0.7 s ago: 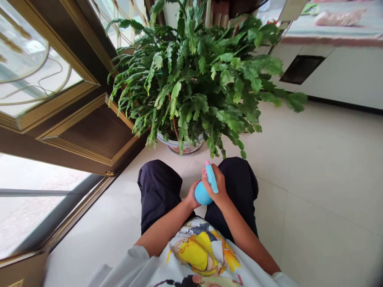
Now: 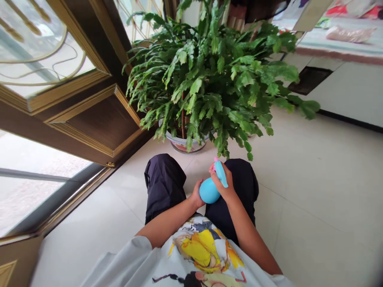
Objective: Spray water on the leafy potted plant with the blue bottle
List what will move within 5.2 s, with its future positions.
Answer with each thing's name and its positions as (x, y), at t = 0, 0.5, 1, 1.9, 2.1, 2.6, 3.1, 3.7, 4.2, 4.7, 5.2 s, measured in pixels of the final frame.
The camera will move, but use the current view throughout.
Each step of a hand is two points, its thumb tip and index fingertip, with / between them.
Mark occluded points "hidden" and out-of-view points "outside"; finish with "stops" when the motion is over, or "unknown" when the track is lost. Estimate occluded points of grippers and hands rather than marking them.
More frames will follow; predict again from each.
blue spray bottle with pink nozzle: (211, 187) (212, 192) (206, 190) (209, 191) (208, 193) (206, 179) (204, 180) (203, 188) (204, 182) (203, 187) (200, 190)
left hand: (205, 179)/(214, 181) (203, 184)/(212, 185) (200, 181)/(209, 182) (201, 146)/(190, 131) (197, 136)/(188, 122) (190, 131)/(193, 128) (189, 132)/(193, 128) (188, 132)/(194, 129) (188, 132)/(193, 128) (188, 132)/(194, 127) (181, 142)/(183, 135)
right hand: (212, 171)/(211, 171) (210, 175)/(209, 174) (202, 176)/(200, 176) (215, 179)/(212, 171) (211, 180)/(208, 173) (207, 161)/(204, 157) (200, 162)/(199, 162) (196, 172)/(194, 172) (198, 165)/(196, 166) (198, 168)/(196, 170) (194, 173)/(193, 173)

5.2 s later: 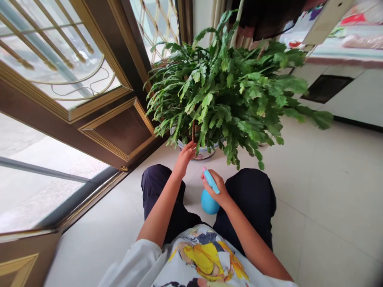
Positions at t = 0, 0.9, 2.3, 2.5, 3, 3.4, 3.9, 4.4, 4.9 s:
blue spray bottle with pink nozzle: (210, 197) (202, 197) (196, 188) (209, 187) (232, 194) (242, 193) (247, 198) (243, 192) (239, 195)
right hand: (204, 179)/(203, 180) (197, 180)/(196, 178) (193, 169)/(192, 170) (211, 168)/(209, 169) (242, 175)/(238, 176) unknown

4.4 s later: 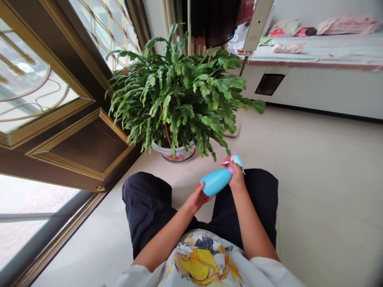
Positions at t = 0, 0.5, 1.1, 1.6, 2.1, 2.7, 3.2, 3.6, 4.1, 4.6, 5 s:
blue spray bottle with pink nozzle: (219, 179) (217, 183) (211, 186) (202, 190) (193, 184) (179, 191) (181, 196) (184, 196) (181, 197) (176, 200) (169, 198)
left hand: (202, 182)/(206, 180) (202, 185)/(203, 184) (198, 189)/(201, 186) (190, 188)/(199, 191) (183, 180)/(184, 177) (176, 176)/(176, 172) (182, 176)/(181, 177) (184, 174)/(183, 176) (179, 176)/(178, 176) (172, 181)/(173, 179) (162, 180)/(163, 178)
right hand: (229, 161)/(227, 158) (225, 165)/(225, 162) (218, 165)/(215, 164) (201, 170)/(199, 170) (189, 195)/(194, 177) (179, 204)/(180, 183) (186, 186)/(182, 192) (188, 187)/(187, 192) (185, 187)/(186, 193) (181, 188)/(181, 193) (174, 187)/(176, 192)

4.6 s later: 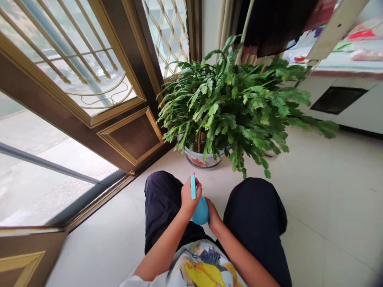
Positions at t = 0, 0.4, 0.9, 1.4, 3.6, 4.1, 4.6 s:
blue spray bottle with pink nozzle: (199, 206) (192, 202) (184, 184) (193, 179) (235, 178) (231, 183) (228, 183)
left hand: (199, 186)/(200, 185) (190, 182)/(191, 181) (180, 162)/(182, 163) (192, 155)/(193, 155) (242, 158)/(243, 157) (240, 163)/(241, 161) (234, 165)/(237, 163)
right hand: (204, 196)/(203, 201) (198, 192)/(199, 198) (191, 176)/(191, 180) (200, 170)/(200, 173) unknown

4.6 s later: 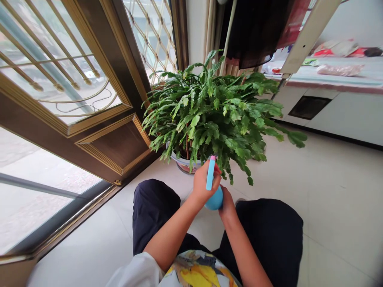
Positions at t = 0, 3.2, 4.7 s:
blue spray bottle with pink nozzle: (213, 193) (229, 204) (187, 200)
left hand: (217, 176)/(219, 173) (237, 187)/(240, 184) (184, 182)/(186, 181)
right hand: (218, 185)/(218, 188) (232, 191)/(226, 192) (195, 190)/(193, 196)

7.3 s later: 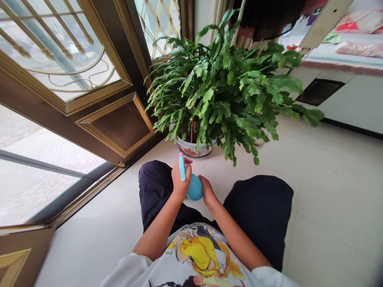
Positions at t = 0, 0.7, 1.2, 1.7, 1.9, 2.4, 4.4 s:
blue spray bottle with pink nozzle: (192, 184) (206, 193) (216, 192) (225, 192) (227, 192) (227, 191) (182, 182)
left hand: (188, 165)/(190, 164) (207, 174)/(210, 170) (222, 174)/(224, 171) (233, 176)/(235, 173) (236, 175)/(238, 173) (236, 174)/(237, 173) (179, 160)/(183, 159)
right hand: (198, 175)/(200, 181) (212, 185)/(211, 191) (222, 186)/(221, 191) (229, 186)/(227, 190) (230, 185)/(229, 190) (231, 183)/(229, 188) (192, 173)/(188, 177)

